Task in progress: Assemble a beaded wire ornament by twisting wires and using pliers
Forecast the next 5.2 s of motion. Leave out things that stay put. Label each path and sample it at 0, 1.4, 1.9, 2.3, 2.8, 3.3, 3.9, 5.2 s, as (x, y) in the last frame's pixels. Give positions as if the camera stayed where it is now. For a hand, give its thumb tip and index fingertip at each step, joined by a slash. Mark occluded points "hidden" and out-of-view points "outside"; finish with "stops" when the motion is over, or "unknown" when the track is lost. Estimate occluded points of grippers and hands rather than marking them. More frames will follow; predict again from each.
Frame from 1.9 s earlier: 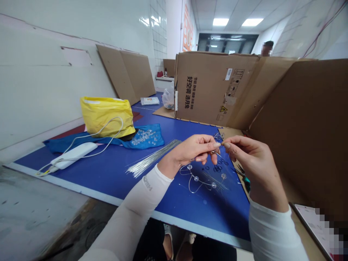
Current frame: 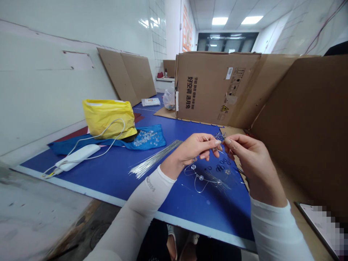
left hand: (227, 140)/(219, 149) (222, 137)/(217, 147) (222, 137)/(216, 147) (224, 138)/(219, 148) (224, 143)/(219, 149) (223, 144)/(219, 149) (222, 143)/(217, 148) (222, 142)/(219, 142)

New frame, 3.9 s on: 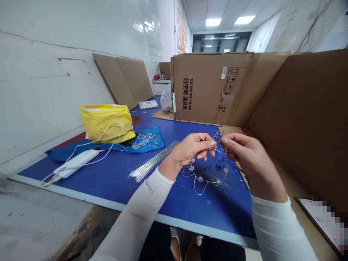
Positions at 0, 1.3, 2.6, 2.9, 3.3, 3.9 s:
left hand: (218, 142)/(214, 148) (219, 141)/(216, 141) (215, 135)/(217, 146) stops
right hand: (219, 139)/(222, 147) (221, 138)/(222, 146) (220, 139)/(223, 147) (220, 140)/(222, 148) (220, 140)/(222, 147) (219, 141)/(218, 140)

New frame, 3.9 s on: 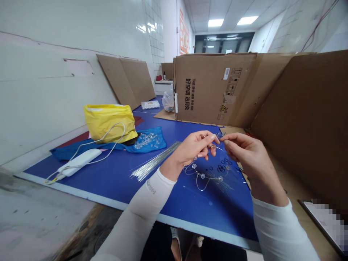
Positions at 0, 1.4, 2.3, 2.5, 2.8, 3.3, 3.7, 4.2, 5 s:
left hand: (218, 135)/(219, 144) (216, 135)/(217, 144) (215, 133)/(216, 141) (216, 134)/(216, 142) (220, 139)/(217, 146) (215, 137)/(212, 144) (217, 137)/(212, 144) (216, 138)/(213, 144) (216, 139)/(213, 147)
right hand: (222, 142)/(220, 141) (231, 138)/(231, 136) (225, 140)/(220, 140) (223, 143)/(219, 141) (226, 140)/(220, 138) (225, 140)/(221, 138) (220, 141)/(221, 139) (219, 141)/(222, 147) (221, 140)/(223, 146)

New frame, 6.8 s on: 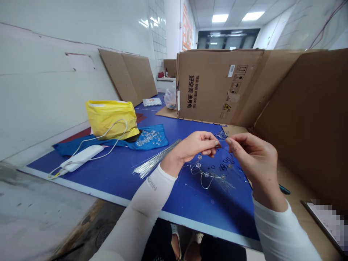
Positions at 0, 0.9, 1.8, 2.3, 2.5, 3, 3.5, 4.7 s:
beaded wire ornament: (210, 165) (209, 161) (210, 162) (210, 159) (210, 157) (209, 149) (206, 153) (207, 153)
left hand: (221, 143)/(219, 147) (221, 148)/(221, 146) (220, 145)/(221, 147) (221, 142)/(220, 143) (219, 139)/(219, 140) (213, 135)/(214, 136) (216, 137)/(218, 139) (225, 139)/(218, 139)
right hand: (226, 140)/(226, 143) (227, 138)/(226, 141) (227, 138)/(226, 143) (226, 138)/(228, 142) (227, 138)/(228, 138) (222, 142)/(222, 143) (226, 139)/(226, 133) (230, 140)/(228, 140)

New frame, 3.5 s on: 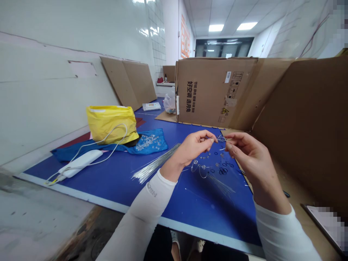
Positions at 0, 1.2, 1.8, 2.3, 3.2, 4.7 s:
beaded wire ornament: (206, 157) (206, 157) (207, 150) (206, 151) (195, 155) (203, 169)
left hand: (215, 141)/(217, 143) (224, 143)/(217, 143) (213, 136)/(213, 140) (212, 138)/(214, 142) (204, 140)/(202, 143) (224, 148)/(215, 150)
right hand: (224, 143)/(224, 137) (229, 144)/(226, 144) (220, 140)/(221, 152) (222, 152)/(223, 160) (218, 153)/(213, 158) (224, 147)/(219, 141)

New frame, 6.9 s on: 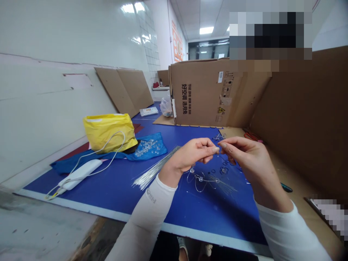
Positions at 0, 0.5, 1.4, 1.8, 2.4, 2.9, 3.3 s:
left hand: (223, 149)/(216, 153) (217, 142)/(215, 147) (214, 137)/(210, 147) stops

